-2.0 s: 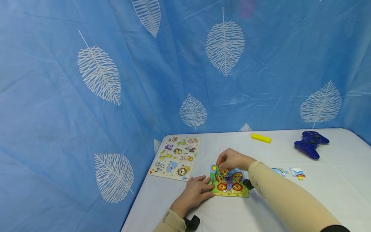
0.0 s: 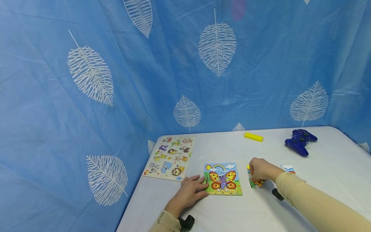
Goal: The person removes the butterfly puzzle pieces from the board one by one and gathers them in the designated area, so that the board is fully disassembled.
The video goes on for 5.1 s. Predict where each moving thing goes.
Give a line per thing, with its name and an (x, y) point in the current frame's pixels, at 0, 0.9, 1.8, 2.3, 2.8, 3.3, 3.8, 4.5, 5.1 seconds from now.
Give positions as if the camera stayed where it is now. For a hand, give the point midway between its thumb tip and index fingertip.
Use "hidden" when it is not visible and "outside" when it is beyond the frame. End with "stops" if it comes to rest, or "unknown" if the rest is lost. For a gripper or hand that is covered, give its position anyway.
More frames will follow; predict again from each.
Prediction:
puzzle piece with purple butterfly face: (223, 178) (223, 178) (223, 178) (221, 177) (221, 177) (221, 176) (221, 176) (222, 176) (248, 174)
right hand: (254, 179) (254, 174) (217, 168) (219, 177) (219, 177) (218, 176) (218, 174) (218, 168) (243, 165)

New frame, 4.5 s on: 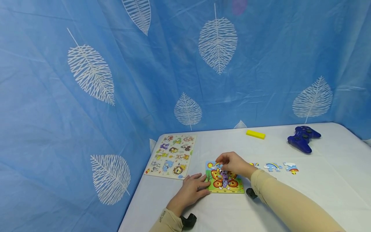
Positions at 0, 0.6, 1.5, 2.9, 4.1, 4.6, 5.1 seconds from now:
puzzle piece with purple butterfly face: (224, 174) (251, 172) (278, 181) stops
right hand: (220, 166) (245, 163) (274, 172) (256, 164) (228, 177) (228, 177) (228, 173)

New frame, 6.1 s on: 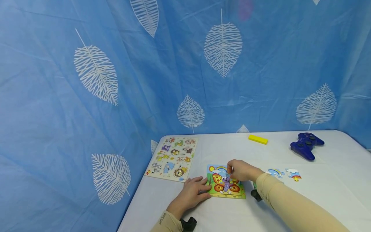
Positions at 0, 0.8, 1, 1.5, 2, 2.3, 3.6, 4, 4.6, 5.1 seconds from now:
puzzle piece with yellow wing and purple tab: (235, 180) (235, 182) (235, 181) (235, 181) (239, 176) (272, 181) (300, 189) stops
left hand: (214, 193) (226, 200) (231, 204) (232, 206) (231, 205) (231, 205) (231, 205) (231, 205) (220, 191) (216, 188)
right hand: (232, 177) (232, 178) (232, 178) (232, 178) (239, 173) (270, 176) (296, 183) unknown

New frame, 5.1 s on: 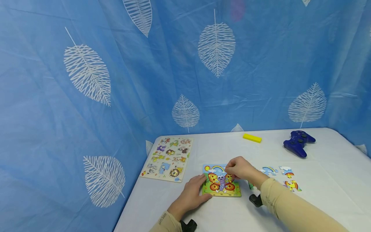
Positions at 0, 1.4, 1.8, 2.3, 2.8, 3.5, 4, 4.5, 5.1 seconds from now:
green corner puzzle piece with orange wing edge: (211, 190) (209, 189) (210, 188) (211, 186) (211, 186) (219, 179) (257, 190) (261, 200) (260, 200)
right hand: (227, 172) (210, 184) (210, 184) (211, 185) (212, 183) (220, 176) (254, 186) (260, 195) (259, 195)

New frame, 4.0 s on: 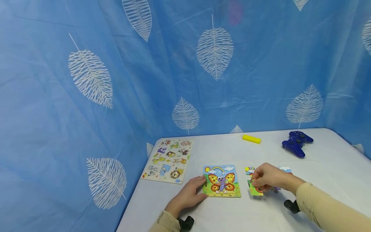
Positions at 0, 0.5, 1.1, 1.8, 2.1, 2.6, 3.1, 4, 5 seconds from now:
green corner puzzle piece with orange wing edge: (256, 189) (261, 199) stops
right hand: (254, 186) (260, 194) (258, 194) (240, 181) (221, 183) (221, 188) (221, 189) (221, 189) (220, 186)

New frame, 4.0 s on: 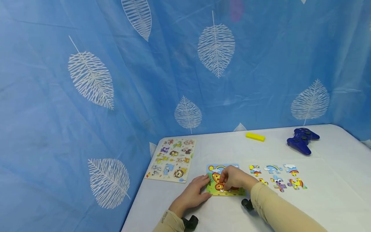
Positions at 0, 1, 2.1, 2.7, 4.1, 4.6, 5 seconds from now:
puzzle piece with purple butterfly tail: (224, 189) (225, 188) (224, 186) (245, 181) (286, 202) (290, 202) (293, 202)
right hand: (225, 188) (223, 185) (223, 181) (242, 176) (279, 190) (238, 187) (234, 190)

